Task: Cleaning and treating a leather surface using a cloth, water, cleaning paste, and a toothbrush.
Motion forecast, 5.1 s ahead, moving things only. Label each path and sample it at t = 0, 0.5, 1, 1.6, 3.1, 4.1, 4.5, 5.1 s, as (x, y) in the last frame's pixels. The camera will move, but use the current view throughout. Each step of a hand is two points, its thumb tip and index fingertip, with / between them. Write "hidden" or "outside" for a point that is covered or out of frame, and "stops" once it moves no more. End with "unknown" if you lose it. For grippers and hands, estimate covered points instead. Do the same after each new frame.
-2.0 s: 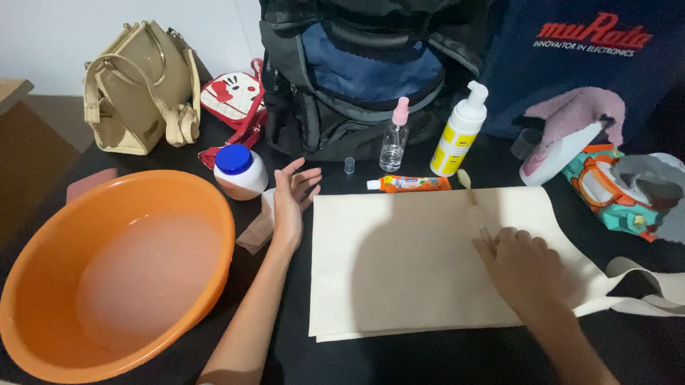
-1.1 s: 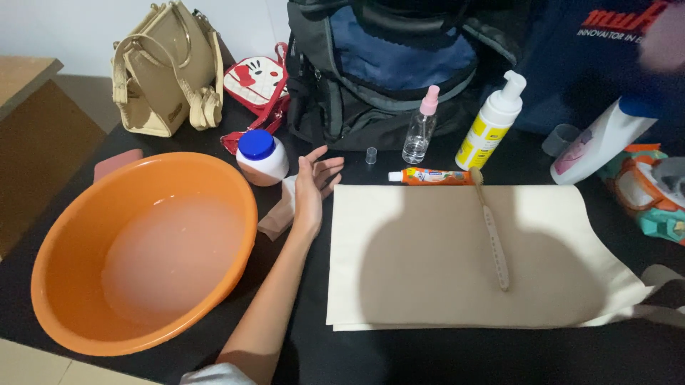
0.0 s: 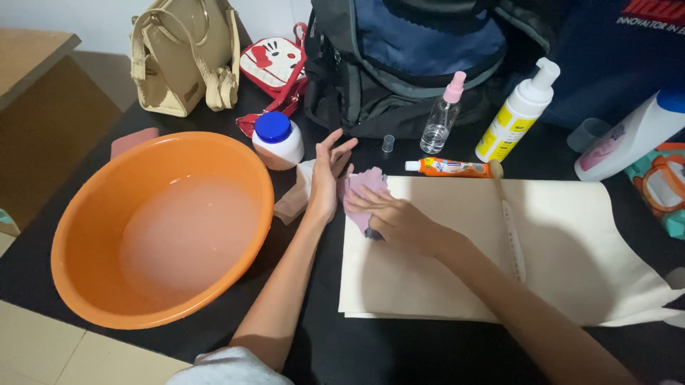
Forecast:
purple and gray cloth: (364, 197) (360, 226) (355, 275) (415, 224) (396, 303) (356, 319) (408, 215) (401, 202)
right hand: (370, 218)/(342, 209) (373, 245)/(341, 236) (368, 303)/(339, 291) (429, 181)/(426, 198) (401, 321)/(371, 302) (366, 299)/(361, 317) (414, 194)/(405, 185) (406, 213)/(402, 196)

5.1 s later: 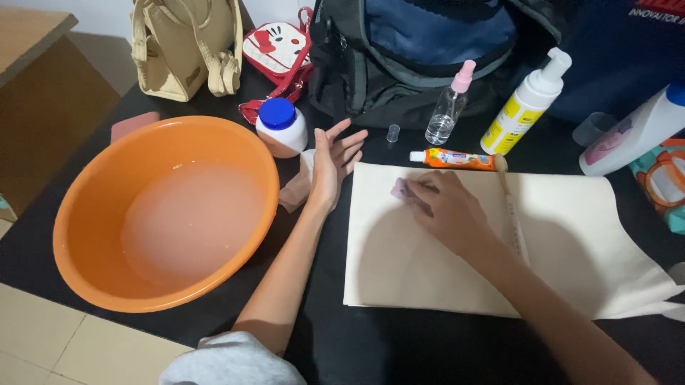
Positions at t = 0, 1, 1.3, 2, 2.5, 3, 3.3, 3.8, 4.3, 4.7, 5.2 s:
purple and gray cloth: (408, 192) (393, 274) (358, 169) (393, 203) (402, 294) (371, 212) (168, 167) (215, 213) (235, 221) (227, 228) (198, 197)
left hand: (314, 127)/(349, 120) (317, 130)/(350, 120) (316, 128)/(343, 118) (313, 126)/(341, 114) (316, 129)/(345, 114) (321, 129)/(347, 117) (331, 130)/(347, 116) (326, 127)/(345, 116) stops
right hand: (413, 204)/(408, 186) (373, 268)/(372, 279) (359, 169)/(356, 172) (402, 213)/(405, 222) (403, 284)/(387, 285) (380, 196)/(364, 183) (194, 183)/(185, 155) (241, 210)/(227, 205) (240, 209)/(226, 189) (237, 209)/(214, 213) (185, 146)/(172, 169)

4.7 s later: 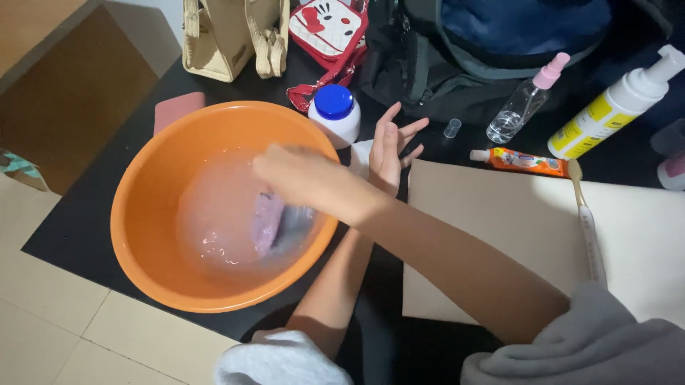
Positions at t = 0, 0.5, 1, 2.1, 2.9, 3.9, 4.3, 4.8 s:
purple and gray cloth: (278, 225) (261, 195) (282, 210) (275, 227) (267, 226) (248, 148) (260, 162) (251, 154)
right hand: (288, 204)/(266, 208) (251, 140)/(235, 165) (261, 189)/(261, 199) (278, 210)/(274, 214) (303, 226)/(279, 217) (249, 164)/(239, 143) (214, 165)/(245, 174) (206, 155)/(233, 185)

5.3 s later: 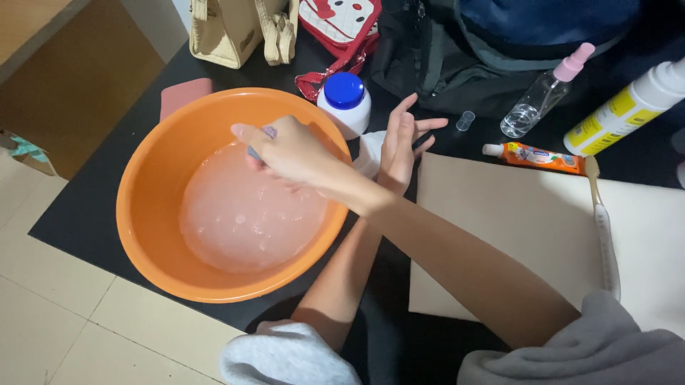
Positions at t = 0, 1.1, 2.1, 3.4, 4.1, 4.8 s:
right hand: (237, 134)/(255, 167) (240, 121)/(269, 168) (217, 117)/(267, 175) (206, 137)/(239, 174) (253, 111)/(271, 163) (234, 122)/(266, 173)

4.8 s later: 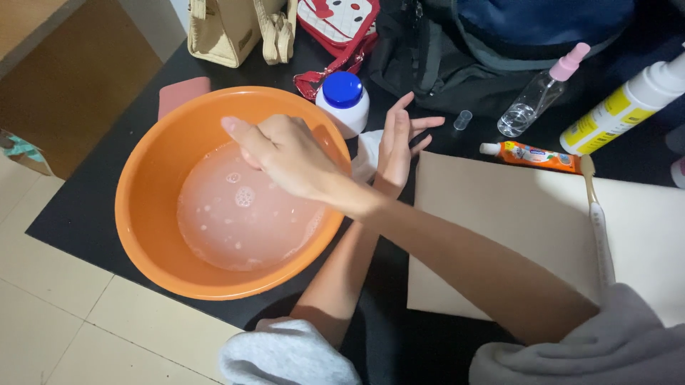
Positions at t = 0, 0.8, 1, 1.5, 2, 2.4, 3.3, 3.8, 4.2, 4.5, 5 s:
purple and gray cloth: hidden (210, 146) (238, 145) (316, 113) (510, 138) (463, 197) (499, 177) (449, 188) (443, 174) (437, 237) (489, 168)
left hand: (397, 108)/(411, 94) (397, 113)/(411, 97) (397, 110)/(410, 96) (400, 115)/(408, 105) (402, 113)/(415, 100) (403, 113)/(418, 102) (403, 112)/(417, 103) (401, 113)/(420, 103) (402, 114)/(425, 102) (408, 114)/(429, 106) (408, 116)/(434, 109)
right hand: (233, 121)/(265, 172) (175, 185)/(198, 128) (199, 156)/(253, 139) (271, 129)/(300, 108) (496, 123)/(532, 137) (474, 206)/(477, 192) (528, 142)/(530, 137) (454, 215)/(449, 177) (413, 231)/(410, 181) (445, 280)/(417, 240) (516, 196)/(504, 160)

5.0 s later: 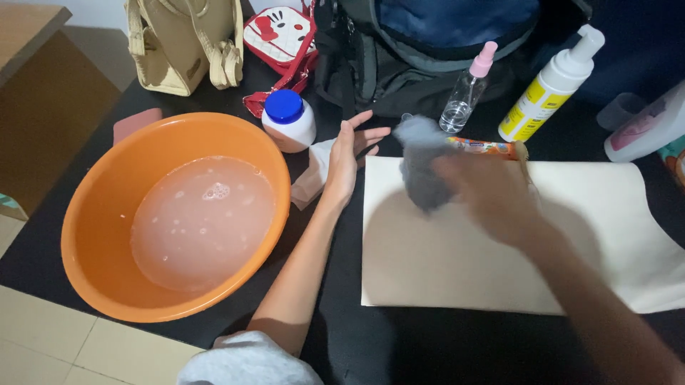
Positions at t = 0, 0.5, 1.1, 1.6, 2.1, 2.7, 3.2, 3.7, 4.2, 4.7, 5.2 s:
purple and gray cloth: (426, 163) (379, 218) (479, 202) (404, 187) (419, 307) (379, 176) (369, 190) (397, 279) (471, 235) (396, 264) (547, 213)
left hand: (343, 122)/(372, 113) (376, 141)/(377, 117) (371, 155)/(385, 123) (373, 154)/(383, 118) (374, 157)/(383, 121) (356, 125)/(375, 113) (352, 122)/(363, 102) (371, 158)/(379, 110) (371, 157)/(378, 113) (371, 157)/(378, 114) (370, 154)/(383, 124)
right hand: (454, 185)/(438, 154) (392, 253)/(362, 225) (512, 184)/(503, 169) (398, 235)/(386, 218) (469, 298)/(463, 317) (388, 206)/(381, 183) (380, 200)/(364, 190) (412, 292)/(371, 273) (501, 230)/(494, 210) (416, 290)/(396, 250) (592, 224)/(570, 227)

